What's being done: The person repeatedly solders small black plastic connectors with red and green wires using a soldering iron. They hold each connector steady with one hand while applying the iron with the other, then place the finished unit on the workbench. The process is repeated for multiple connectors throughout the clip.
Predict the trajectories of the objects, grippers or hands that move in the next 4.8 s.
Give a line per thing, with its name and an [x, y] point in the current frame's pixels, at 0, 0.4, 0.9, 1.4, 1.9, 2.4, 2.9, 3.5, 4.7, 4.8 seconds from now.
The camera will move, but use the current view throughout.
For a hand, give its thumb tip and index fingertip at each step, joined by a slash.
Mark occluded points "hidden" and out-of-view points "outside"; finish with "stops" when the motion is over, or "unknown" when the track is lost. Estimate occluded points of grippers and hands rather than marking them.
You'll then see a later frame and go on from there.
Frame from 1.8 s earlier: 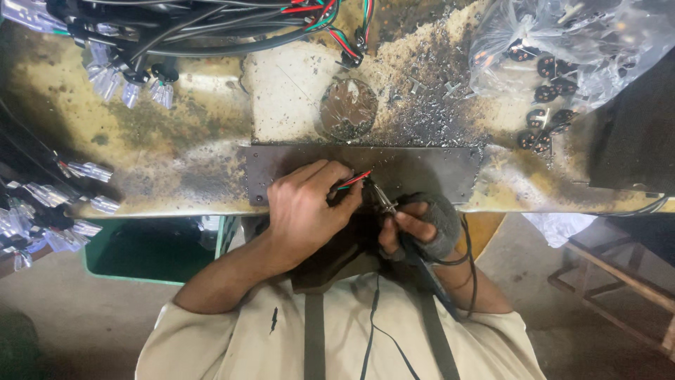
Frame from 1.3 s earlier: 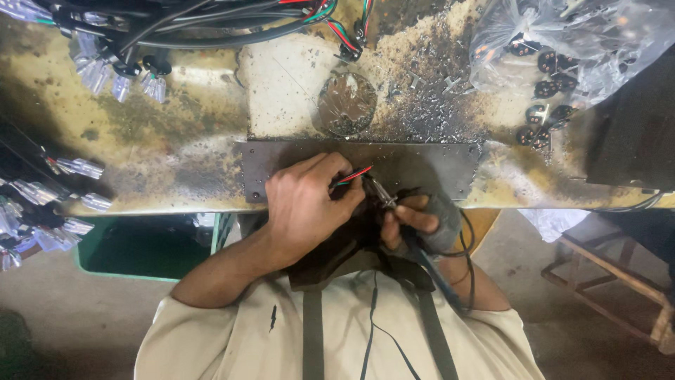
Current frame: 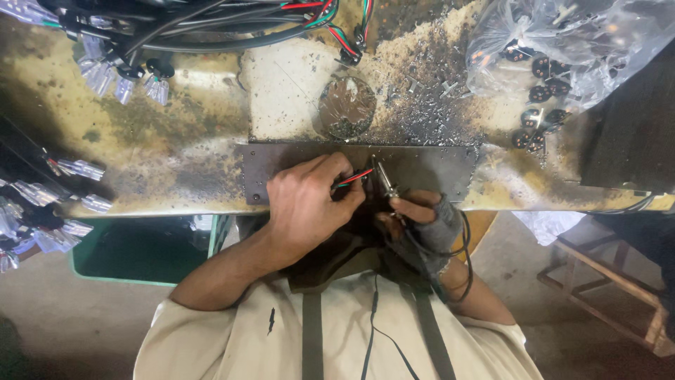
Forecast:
blue-handled soldering iron: [409, 232] [396, 247] [412, 197] [417, 200] [414, 202] [389, 213] [397, 210] [407, 242] [425, 239] [414, 247]
black cable with red and green wires: [348, 179] [348, 179] [350, 179] [356, 177] [331, 138] [344, 174] [343, 184] [336, 189] stops
left hand: [356, 180]/[342, 176] [356, 182]/[343, 176] [354, 184]/[350, 170] [353, 187]/[353, 179] [332, 136]/[321, 147] [345, 177]/[337, 180] [343, 190]/[340, 182] [351, 189]/[340, 187] stops
right hand: [389, 211]/[396, 205] [382, 226]/[370, 217] [367, 176]/[393, 172] [370, 173]/[375, 174] [365, 181]/[378, 182] [353, 194]/[383, 184] [360, 198]/[389, 178] [389, 215]/[402, 216] [398, 220]/[407, 215] [398, 216]/[407, 212]

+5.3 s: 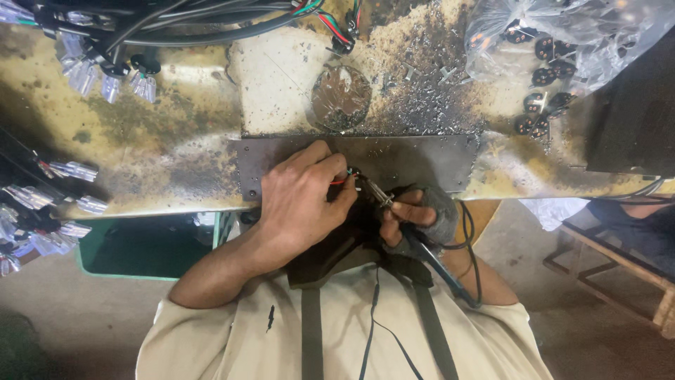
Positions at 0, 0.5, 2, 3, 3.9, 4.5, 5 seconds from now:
blue-handled soldering iron: [413, 234] [422, 232] [429, 196] [462, 176] [405, 187] [399, 193] [430, 189]
black cable with red and green wires: [337, 180] [337, 181] [340, 176] [343, 180] [290, 129] hidden hidden
black cable with red and green wires: hidden hidden hidden hidden hidden outside [325, 174]
small round black connector: [353, 173] [354, 174] [354, 171] [357, 171] [318, 111] hidden hidden
small round black connector: hidden hidden hidden [408, 157] [364, 167] stops
left hand: [350, 182]/[337, 179] [350, 181]/[338, 177] [354, 177]/[337, 177] [354, 178]/[340, 179] [275, 146]/[271, 120] outside [250, 228]/[254, 205]
right hand: [398, 207]/[406, 200] [398, 209]/[407, 206] [431, 163]/[437, 159] [403, 161]/[453, 131] [363, 164]/[401, 152] [358, 168]/[397, 159] [395, 170]/[415, 157]

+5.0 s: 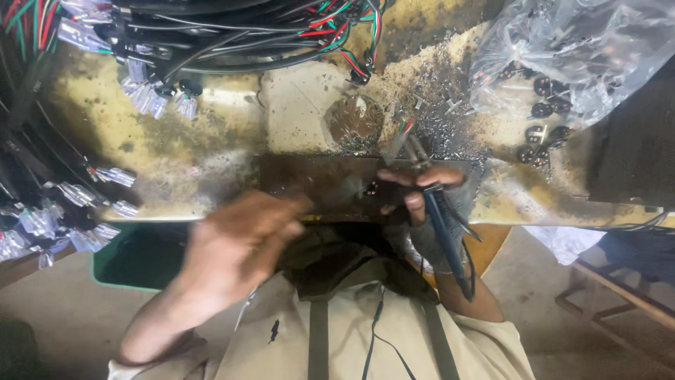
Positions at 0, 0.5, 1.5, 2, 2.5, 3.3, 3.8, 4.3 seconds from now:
blue-handled soldering iron: [437, 211] [419, 214] [431, 212] [430, 216] [429, 219] [405, 226] [416, 257] [416, 260]
black cable with red and green wires: [337, 192] [361, 209] [370, 198] [355, 197] [355, 203] [347, 184] [356, 195] [360, 196]
left hand: [264, 240]/[269, 218] [357, 215]/[353, 206] [361, 209]/[366, 198] [364, 198]/[356, 192] [366, 205]/[361, 196] [354, 186]/[346, 181] [362, 197]/[355, 191] [367, 197]/[356, 195]
right hand: [403, 192]/[423, 181] [383, 200]/[412, 187] [383, 201]/[427, 183] [388, 199]/[407, 188] [384, 199]/[392, 198] [373, 213]/[404, 192] [395, 227]/[409, 229] [406, 233]/[409, 238]

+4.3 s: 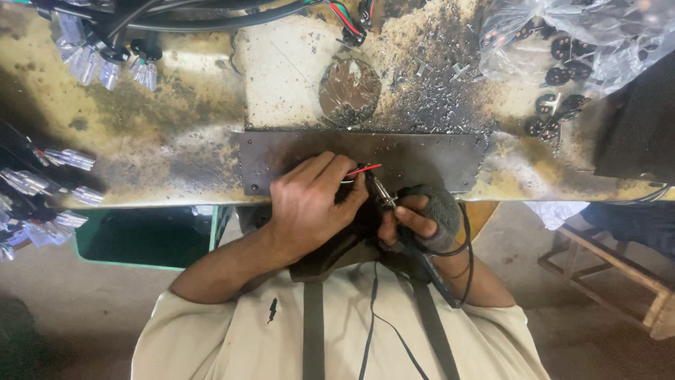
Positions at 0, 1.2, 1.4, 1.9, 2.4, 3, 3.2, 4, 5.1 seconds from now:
blue-handled soldering iron: [411, 236] [420, 238] [423, 238] [438, 223] [406, 226] [413, 196] [416, 192] [416, 195] [392, 196]
left hand: [361, 174]/[349, 172] [360, 178]/[348, 173] [361, 177]/[347, 171] [360, 179]/[347, 172] [361, 177]/[347, 170] [362, 181]/[349, 165] [361, 182]/[349, 167] [356, 177]/[355, 170] [339, 171]/[332, 176]
right hand: [401, 209]/[404, 214] [405, 210]/[421, 204] [404, 208]/[419, 207] [408, 199]/[425, 192] [381, 211]/[380, 202] [380, 175]/[396, 168] [376, 171]/[390, 169] [377, 166]/[402, 162] [355, 183]/[369, 173]

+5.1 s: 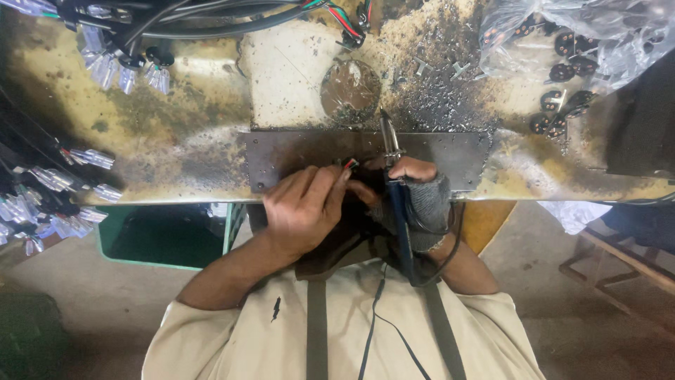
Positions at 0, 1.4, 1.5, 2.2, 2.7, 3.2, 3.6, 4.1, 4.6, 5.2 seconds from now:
blue-handled soldering iron: [399, 196] [430, 229] [407, 239] [432, 231] [432, 231] [421, 234] [449, 199] [529, 99] [485, 166] [447, 156]
small round black connector: hidden hidden hidden hidden hidden hidden hidden [494, 61] [434, 123] [405, 120]
right hand: [362, 184]/[375, 173] [396, 204]/[411, 201] [397, 208]/[409, 211] [405, 205]/[415, 202] [411, 197]/[416, 201] [402, 208]/[414, 206] [412, 188]/[424, 168] [488, 71]/[535, 55] [450, 134]/[491, 122] [412, 132]/[445, 115]

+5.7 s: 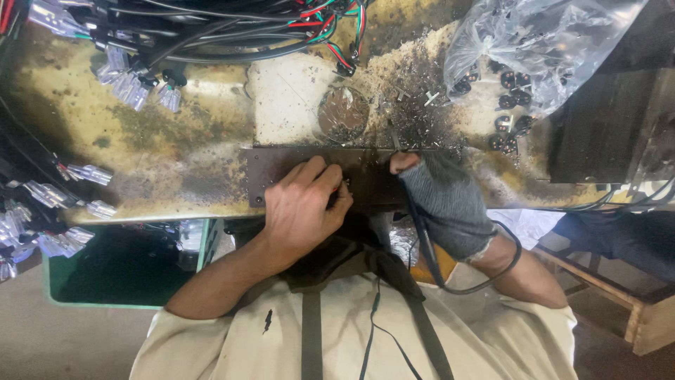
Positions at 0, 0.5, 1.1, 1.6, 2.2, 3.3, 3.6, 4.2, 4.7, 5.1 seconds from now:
blue-handled soldering iron: [411, 206] [436, 175] [387, 202] [386, 203] [397, 199] [410, 201] [411, 199] [415, 197] [398, 213] [410, 212]
black cable with red and green wires: hidden hidden hidden hidden outside [355, 200] [359, 192] [358, 203] [334, 186] [349, 191]
small round black connector: [386, 159] [391, 159] [356, 178] [347, 179] [352, 175] stops
left hand: [344, 190]/[333, 185] [347, 188]/[335, 188] [325, 192]/[311, 177] [32, 123]/outside [5, 200]/outside [350, 198]/[342, 218] [356, 195]/[348, 191] [353, 209]/[350, 193] [340, 184]/[337, 178] [354, 202]/[344, 172]
right hand: [410, 178]/[398, 161] [391, 167]/[430, 135] [349, 180]/[377, 169] [344, 183]/[379, 175] [369, 180]/[390, 167] [369, 193]/[391, 176] [368, 192]/[405, 170] [371, 190]/[410, 169] [352, 198]/[358, 194] [365, 194]/[380, 193]

